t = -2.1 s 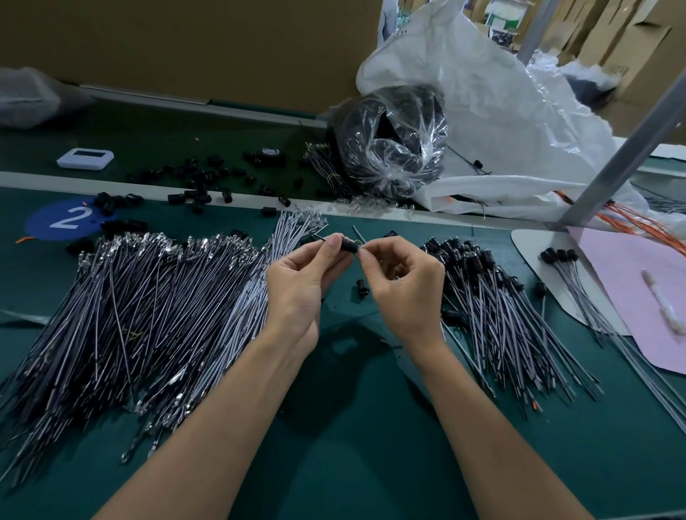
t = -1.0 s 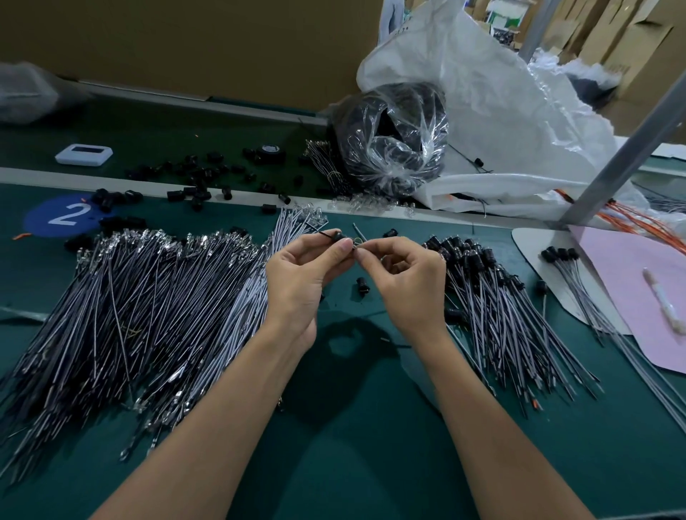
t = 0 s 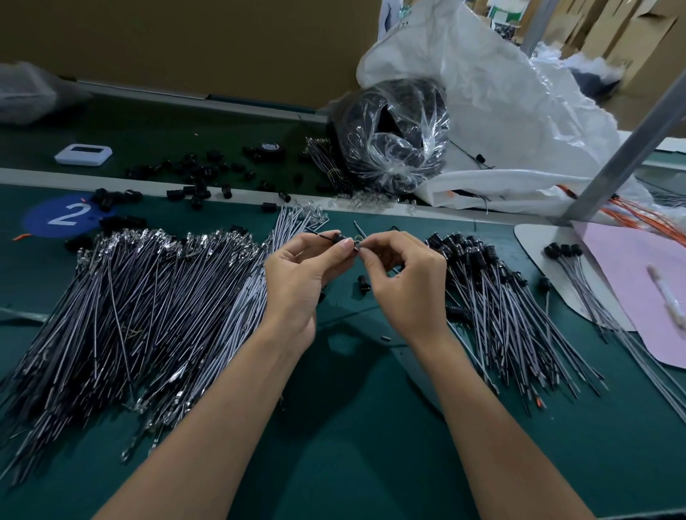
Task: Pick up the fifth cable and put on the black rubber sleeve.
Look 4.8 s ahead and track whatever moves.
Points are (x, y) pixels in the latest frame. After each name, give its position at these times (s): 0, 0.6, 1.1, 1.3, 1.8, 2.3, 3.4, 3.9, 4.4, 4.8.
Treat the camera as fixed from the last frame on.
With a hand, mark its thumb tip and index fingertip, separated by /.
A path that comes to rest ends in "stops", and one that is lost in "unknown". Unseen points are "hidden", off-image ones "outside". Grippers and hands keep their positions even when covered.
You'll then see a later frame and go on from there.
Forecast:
left hand: (353, 245)/(341, 242) (361, 248)/(348, 243) (330, 233)/(324, 237) (328, 233)/(327, 236) (342, 237)/(339, 234) (349, 242)/(346, 230) (350, 241)/(346, 229) (353, 242)/(347, 235) (355, 242)/(348, 236) (360, 247)/(353, 239)

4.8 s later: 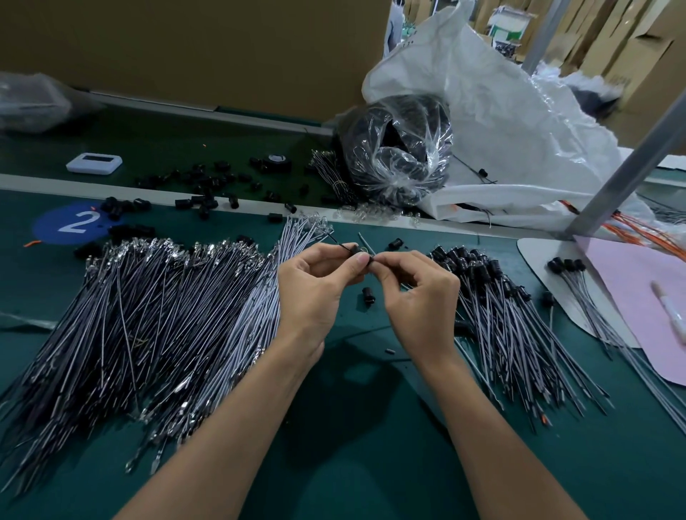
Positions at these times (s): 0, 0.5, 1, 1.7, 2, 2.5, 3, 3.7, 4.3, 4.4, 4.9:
black rubber sleeve: (359, 253) (356, 254) (358, 254) (362, 255) (364, 258) (352, 264) (350, 263) (323, 242) (325, 239) stops
dark cable with metal terminal: (371, 258) (369, 260) (371, 258) (368, 259) (369, 261) (367, 274) (370, 275) (369, 272) (358, 289) (370, 286) (356, 280)
light grey cable with metal terminal: hidden hidden hidden hidden hidden (393, 252) (395, 254) (421, 266) (415, 268) (415, 268) (410, 272)
left hand: (366, 259)/(360, 252) (362, 259)/(356, 253) (364, 259)/(357, 253) (359, 257)/(359, 249) (364, 260)/(364, 252) (347, 256)/(354, 251) (348, 255)/(352, 250) (320, 242)/(338, 239) (319, 239)/(326, 244) (319, 239)/(329, 243) (318, 237)/(335, 235)
right hand: (377, 261)/(375, 259) (375, 264)/(374, 264) (378, 258)/(376, 259) (375, 257)/(376, 259) (376, 259)/(376, 259) (395, 252)/(391, 251) (393, 252)/(378, 247) (400, 250)/(391, 246) (396, 253)/(393, 255) (393, 254)/(391, 255) (383, 255)/(384, 262)

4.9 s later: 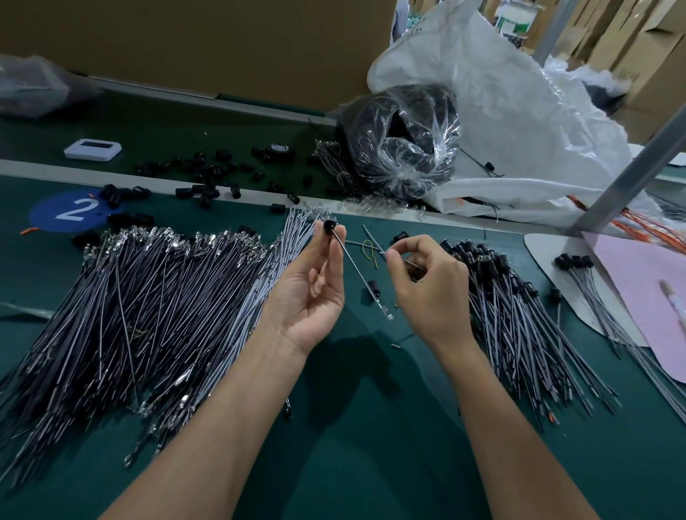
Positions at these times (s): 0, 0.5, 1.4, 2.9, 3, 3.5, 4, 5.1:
black rubber sleeve: (330, 226) (333, 228) (332, 227) (344, 237) (344, 237) (343, 235) (352, 241) (351, 236)
dark cable with metal terminal: (361, 273) (373, 271) (363, 271) (384, 279) (385, 280) (382, 281) (379, 293) (379, 290)
light grey cable with metal terminal: (417, 266) (425, 264) (417, 265) (407, 268) (408, 268) (406, 268) (401, 274) (398, 270)
left hand: (323, 228)/(340, 226) (329, 231)/(342, 232) (326, 231)/(345, 228) (337, 237)/(342, 238) (338, 237)/(342, 238) (340, 236)/(343, 239) (345, 237)/(345, 238) (347, 239)/(348, 229)
right hand: (390, 248)/(390, 255) (399, 241)/(395, 249) (390, 243)/(391, 251) (380, 255)/(384, 254) (378, 256)/(382, 255) (377, 255)/(383, 256) (380, 253)/(385, 262) (376, 247)/(381, 256)

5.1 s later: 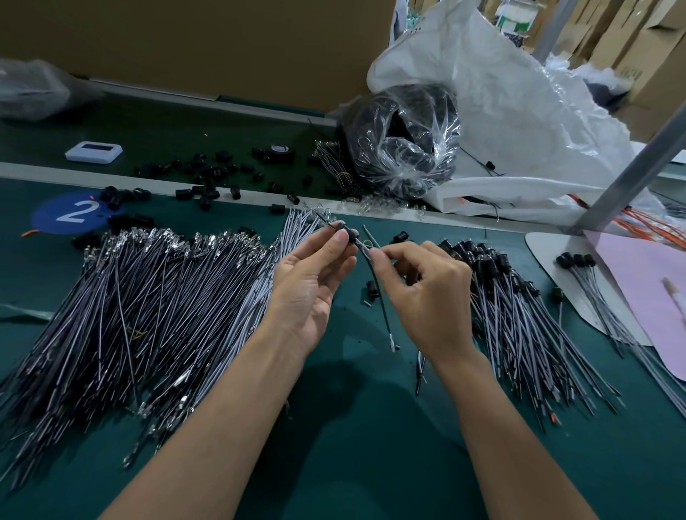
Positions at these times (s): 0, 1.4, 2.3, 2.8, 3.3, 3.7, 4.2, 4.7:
black rubber sleeve: (349, 236) (365, 238) (368, 242) (370, 243) (366, 242) (368, 245) (371, 247) (385, 256)
dark cable with metal terminal: (378, 289) (379, 261) (379, 263) (386, 274) (379, 266) (381, 267) (390, 277) (384, 285)
light grey cable with metal terminal: (397, 269) (396, 267) (395, 271) (395, 274) (392, 271) (394, 273) (395, 280) (389, 299)
left hand: (346, 239)/(347, 229) (368, 243)/(360, 230) (372, 247)/(363, 237) (372, 246)/(362, 238) (368, 246)/(357, 238) (371, 249)/(362, 241) (376, 253)/(369, 244) (385, 268)/(389, 251)
right hand: (375, 247)/(380, 255) (380, 246)/(382, 247) (380, 250)/(384, 252) (385, 248)/(379, 248) (382, 251)/(383, 253) (378, 255)/(381, 257) (381, 243)/(391, 241) (384, 255)/(387, 245)

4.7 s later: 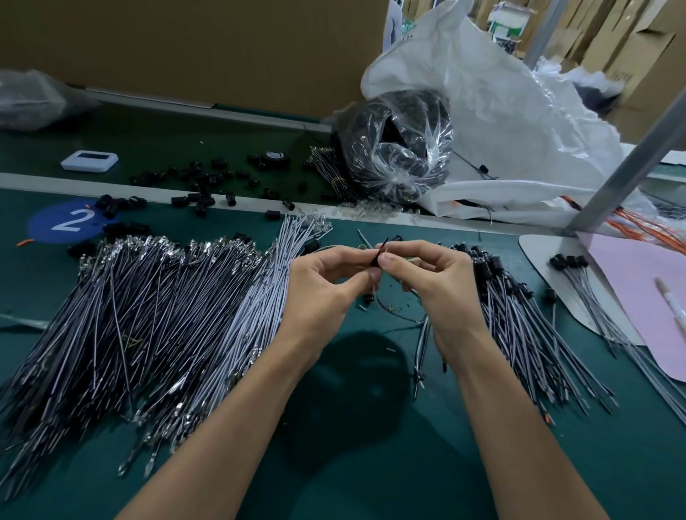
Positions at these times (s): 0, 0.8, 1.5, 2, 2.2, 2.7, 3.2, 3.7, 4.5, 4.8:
black rubber sleeve: (378, 261) (383, 286) (358, 260) (377, 249) (455, 214) (354, 239) (350, 235) (353, 245) (346, 247) (343, 251)
dark cable with metal terminal: (377, 289) (383, 303) (351, 255) (329, 240) (399, 236) (380, 295) (375, 300) (374, 301) (370, 297) (366, 303)
light grey cable with metal terminal: (383, 303) (394, 302) (352, 252) (329, 235) (399, 233) (376, 290) (375, 303) (373, 306) (365, 305) (367, 311)
left hand: (379, 273)/(382, 256) (388, 264)/(394, 264) (341, 234)/(349, 234) (278, 220)/(283, 220) (348, 252)/(353, 248) (360, 248)/(362, 237) (362, 246)/(364, 232) (343, 231)/(347, 217) (337, 232)/(345, 224) (341, 235)/(339, 231)
right hand: (377, 259)/(380, 250) (383, 249)/(382, 248) (353, 268)/(357, 257) (365, 258)/(370, 244) (443, 223)/(432, 216) (355, 262)/(353, 253) (353, 264)/(349, 266) (354, 262)/(350, 262) (356, 265)/(347, 262) (352, 266)/(343, 265)

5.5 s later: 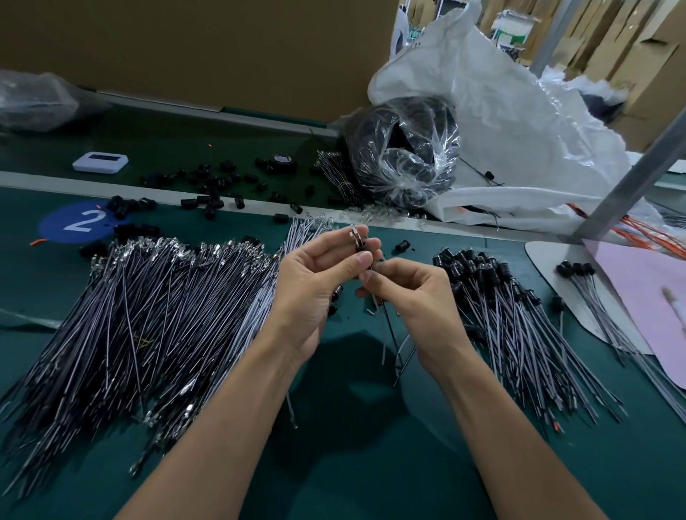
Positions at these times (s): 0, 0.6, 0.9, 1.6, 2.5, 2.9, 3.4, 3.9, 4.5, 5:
left hand: (369, 259)/(369, 232) (369, 244)/(369, 238) (355, 244)/(359, 240) (351, 244)/(358, 238) (353, 246)/(359, 237) (389, 277)/(387, 253) (385, 268)/(383, 244) (385, 260)/(387, 240) (382, 257)/(385, 242) (388, 263)/(386, 252)
right hand: (359, 275)/(358, 275) (357, 279)/(362, 281) (360, 272)/(358, 272) (362, 273)/(358, 268) (356, 277)/(353, 272) (375, 274)/(363, 265) (364, 270)/(358, 275) (365, 272)/(361, 271) (364, 273)/(360, 273) (372, 276)/(362, 277)

